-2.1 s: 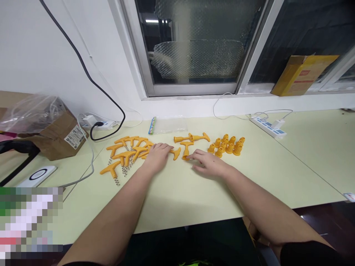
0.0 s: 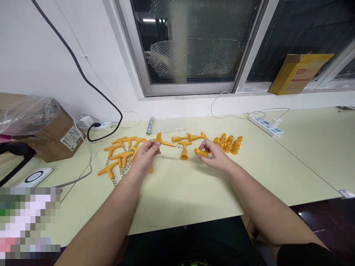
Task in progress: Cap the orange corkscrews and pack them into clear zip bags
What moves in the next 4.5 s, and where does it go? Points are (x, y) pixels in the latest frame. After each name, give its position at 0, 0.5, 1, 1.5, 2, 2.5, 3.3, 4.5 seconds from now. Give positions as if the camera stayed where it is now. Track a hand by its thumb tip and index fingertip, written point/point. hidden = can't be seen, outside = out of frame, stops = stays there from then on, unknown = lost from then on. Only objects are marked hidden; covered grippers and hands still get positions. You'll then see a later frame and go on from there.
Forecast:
orange T-handle corkscrew: (163, 141) (141, 143) (125, 144) hidden hidden hidden hidden hidden
orange T-handle corkscrew: (185, 145) (185, 145) (185, 145) (184, 151) (177, 154) (178, 159) (175, 155) (140, 148)
orange corkscrew cap: (184, 154) (184, 154) (188, 157) (192, 160) (192, 153) (193, 156) (191, 155) (203, 154)
right hand: (200, 156)/(201, 151) (207, 157)/(206, 153) (185, 169)/(179, 157) (192, 164)/(191, 164) (190, 156)/(194, 154) (191, 151)/(197, 152) (195, 158)/(185, 155) (205, 153)/(201, 152)

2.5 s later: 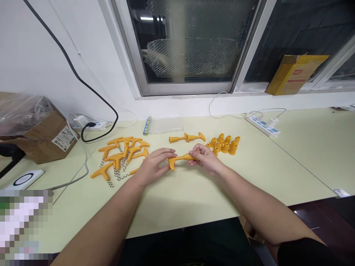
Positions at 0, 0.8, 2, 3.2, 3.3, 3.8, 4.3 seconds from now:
orange T-handle corkscrew: (175, 160) (172, 156) (136, 148) hidden hidden hidden hidden
orange T-handle corkscrew: (199, 137) (199, 137) (199, 137) (199, 137) (198, 138) (172, 154) (173, 157)
orange corkscrew cap: (190, 157) (188, 157) (201, 154) hidden hidden hidden hidden
orange corkscrew cap: (190, 137) (190, 137) (190, 137) (190, 137) (190, 138) (187, 155) (189, 156)
left hand: (172, 164)/(177, 157) (173, 160)/(175, 156) (143, 153)/(141, 147) (145, 152)/(147, 147) (150, 152)/(152, 147) (170, 159)/(177, 153) (168, 161)/(175, 154)
right hand: (189, 152)/(194, 153) (192, 159)/(182, 156) (203, 154)/(199, 152) (192, 147)/(187, 140) (193, 148)/(187, 142) (186, 159)/(190, 154) (191, 151)/(193, 151)

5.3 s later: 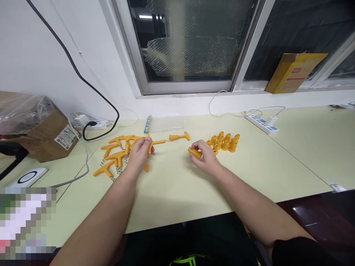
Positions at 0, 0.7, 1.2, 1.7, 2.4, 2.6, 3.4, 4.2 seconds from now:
orange T-handle corkscrew: (154, 143) (113, 148) (115, 146) hidden hidden hidden hidden hidden
orange T-handle corkscrew: (185, 136) (185, 136) (185, 136) (185, 136) (185, 136) (189, 140) (184, 149) (181, 154)
orange corkscrew cap: (174, 137) (174, 137) (174, 137) (174, 137) (181, 149) (187, 156) (199, 158) (198, 161)
left hand: (152, 138)/(151, 146) (111, 133)/(104, 142) (124, 149)/(110, 141) (160, 144)/(163, 135) (182, 144)/(179, 143) (186, 154)/(184, 152) (179, 154)/(186, 144) (183, 161)/(185, 152)
right hand: (192, 154)/(191, 151) (198, 152)/(197, 152) (200, 152)/(198, 148) (187, 162)/(185, 163) (184, 154)/(183, 148) (185, 152)/(182, 150) (190, 153)/(182, 156) (189, 154)/(184, 161)

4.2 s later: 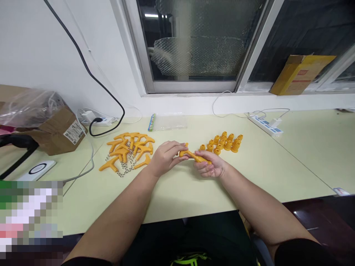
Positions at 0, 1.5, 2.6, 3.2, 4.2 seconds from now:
orange T-handle corkscrew: (185, 152) (179, 166) (188, 142) (185, 149) (136, 134)
orange corkscrew cap: (202, 160) (194, 170) (204, 155) (204, 159) (200, 151)
left hand: (187, 159)/(189, 150) (189, 153)/(182, 157) (180, 152)/(187, 143) (180, 151)/(184, 150) (141, 129)/(136, 129)
right hand: (192, 153)/(188, 159) (186, 173)/(182, 167) (196, 149)/(200, 152) (194, 153)/(197, 158) (196, 154)/(193, 148)

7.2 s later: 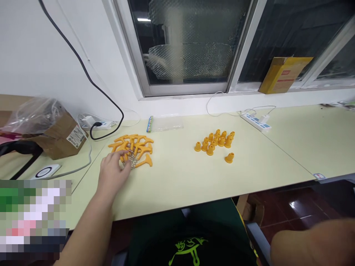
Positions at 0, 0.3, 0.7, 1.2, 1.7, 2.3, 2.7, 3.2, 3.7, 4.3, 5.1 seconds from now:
orange T-handle corkscrew: hidden hidden (120, 145) (150, 138) (178, 153) (181, 151) (179, 149) (179, 146) (178, 149) (178, 148) (178, 152)
left hand: (129, 160)/(127, 153) (124, 145)/(120, 141) (126, 146)/(122, 145) (154, 133)/(150, 133) (181, 146)/(174, 148) (183, 157)/(180, 148) (180, 148)/(178, 142) (178, 148)/(179, 147) (175, 146)/(175, 143) (179, 147)/(174, 151) (180, 154)/(180, 152)

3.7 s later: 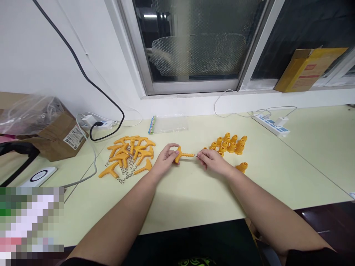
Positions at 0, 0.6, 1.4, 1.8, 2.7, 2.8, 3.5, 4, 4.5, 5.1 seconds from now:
orange corkscrew cap: (242, 167) (242, 167) (242, 167) (242, 167) (206, 158) (202, 148) (196, 149) (190, 156) (190, 156) (192, 160)
orange T-handle corkscrew: (183, 154) (182, 154) (182, 158) (181, 154) (171, 148) (170, 149) (171, 151) (174, 156) (173, 155) (175, 157)
left hand: (179, 152)/(179, 147) (183, 154)/(178, 157) (184, 161)/(184, 158) (184, 157)/(181, 149) (175, 150)/(169, 148) (176, 150)/(168, 148) (179, 151)/(171, 149) (184, 158)/(178, 154) (185, 159)/(178, 153) (187, 162)/(179, 154)
right hand: (196, 154)/(198, 162) (196, 153)/(200, 164) (195, 161)/(194, 166) (203, 154)/(201, 153) (203, 161)/(204, 151) (199, 152)/(202, 148) (196, 153)/(198, 147) (189, 160)/(191, 155) (187, 160)/(189, 154) (187, 157)/(191, 160)

